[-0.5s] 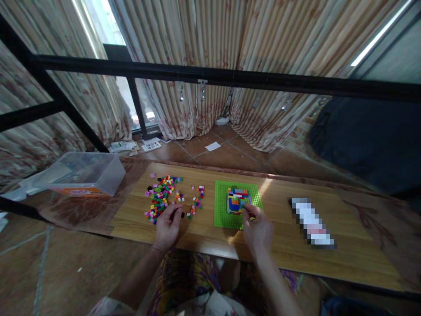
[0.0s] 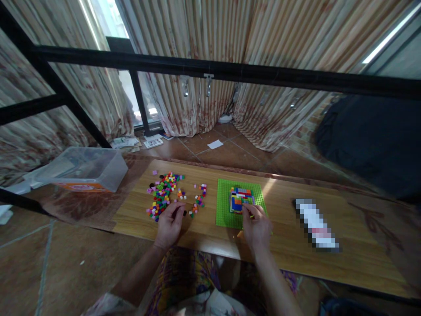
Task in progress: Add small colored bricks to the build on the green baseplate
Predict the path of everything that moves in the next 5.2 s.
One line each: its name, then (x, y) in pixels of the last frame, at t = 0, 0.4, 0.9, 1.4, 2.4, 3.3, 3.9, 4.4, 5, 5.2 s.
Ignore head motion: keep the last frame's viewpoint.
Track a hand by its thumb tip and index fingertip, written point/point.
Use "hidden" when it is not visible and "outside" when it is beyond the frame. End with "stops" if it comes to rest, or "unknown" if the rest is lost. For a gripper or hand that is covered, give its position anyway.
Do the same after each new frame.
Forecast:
left hand: (183, 208)/(185, 206) (183, 209)/(186, 206) (186, 211)/(186, 207) (206, 211)/(207, 209) (184, 215)/(189, 211) (219, 232)/(212, 244) (208, 223)/(208, 225) (208, 225)/(209, 226) stops
right hand: (245, 207)/(241, 206) (244, 211)/(240, 206) (255, 222)/(249, 214) (234, 238)/(227, 231) (198, 216)/(195, 217) (217, 241)/(211, 242) (255, 224)/(250, 219) (249, 207)/(246, 206) (246, 205)/(247, 205) (246, 204)/(248, 205)

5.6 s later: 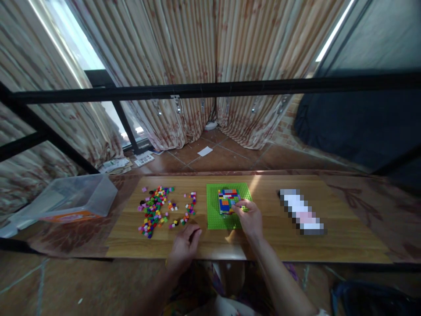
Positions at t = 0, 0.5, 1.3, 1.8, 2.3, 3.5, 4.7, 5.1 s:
left hand: (200, 231)/(202, 231) (216, 238)/(216, 232) (225, 241)/(223, 235) (217, 233)/(216, 232) (191, 234)/(193, 230) (192, 234)/(196, 233) (172, 233)/(175, 225) (174, 230)/(177, 224)
right hand: (234, 204)/(236, 206) (223, 240)/(217, 235) (224, 243)/(221, 244) (237, 227)/(234, 226) (238, 207)/(237, 208) (237, 202)/(240, 206) (195, 231)/(190, 228) (184, 227)/(182, 226)

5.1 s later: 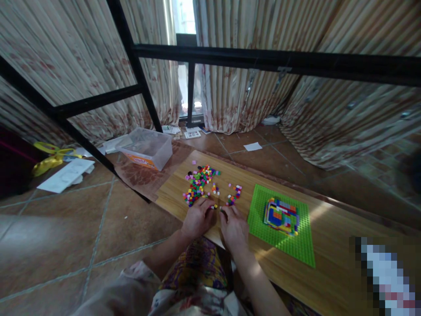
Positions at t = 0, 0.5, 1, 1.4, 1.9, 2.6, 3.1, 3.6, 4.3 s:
small yellow brick: (216, 206) (216, 206) (223, 208) (290, 233) (295, 224) (296, 225) (293, 226) stops
small black brick: hidden hidden (215, 210) (216, 208) (216, 208) (215, 208) (216, 208) (215, 208) (254, 236)
left hand: (212, 210)/(217, 206) (213, 210)/(218, 206) (213, 211)/(219, 208) (213, 209)/(219, 205) (213, 209)/(217, 205) (214, 210)/(219, 206) (215, 210)/(218, 206) (215, 210)/(218, 204) (256, 241)/(252, 234)
right hand: (222, 212)/(220, 210) (222, 212)/(219, 210) (227, 212)/(223, 211) (295, 239)/(289, 232) (298, 225)/(293, 224) (299, 225)/(293, 224) unknown

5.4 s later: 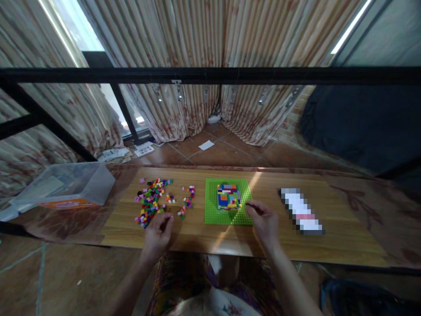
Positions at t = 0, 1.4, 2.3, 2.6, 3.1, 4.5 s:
small black brick: (247, 205) (240, 200) stops
small white brick: hidden hidden hidden (189, 227) (218, 235) (248, 209)
left hand: (173, 219)/(173, 217) (175, 221)/(177, 219) (174, 220)/(175, 218) (189, 230)/(191, 224) (218, 237)/(219, 223) (176, 217)/(179, 216)
right hand: (246, 206)/(247, 203) (242, 198)/(244, 194) (239, 195)/(241, 193) (232, 216)/(230, 213) (221, 239)/(217, 235) (248, 210)/(249, 207)

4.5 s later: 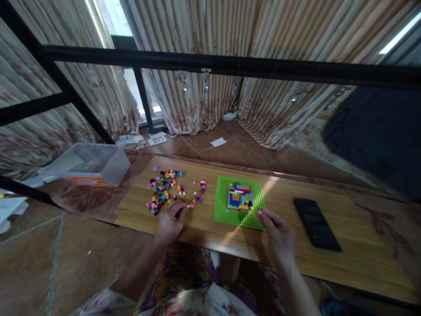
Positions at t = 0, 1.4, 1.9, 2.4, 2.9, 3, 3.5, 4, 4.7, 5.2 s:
small purple brick: hidden hidden hidden (216, 222) (223, 228) (230, 228) (257, 211) (252, 202) (252, 202) (250, 195)
left hand: (186, 209)/(189, 208) (186, 209)/(189, 209) (189, 211)/(192, 208) (217, 221)/(217, 215) (223, 230)/(225, 227) (221, 231)/(224, 226) (191, 213)/(195, 208) stops

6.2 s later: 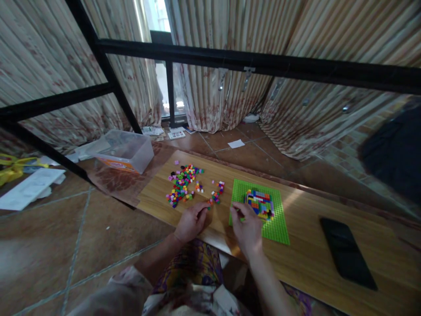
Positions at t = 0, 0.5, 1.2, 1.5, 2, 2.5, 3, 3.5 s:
small green brick: (214, 201) (218, 199) (271, 207) (269, 205) (269, 205) (268, 207) (269, 207) hidden
right hand: (235, 208)/(233, 205) (221, 204)/(216, 200) (275, 215)/(271, 208) (274, 215)/(268, 206) (272, 217)/(267, 206) (271, 210)/(276, 204) (270, 208)/(273, 204) (231, 211)/(225, 206)

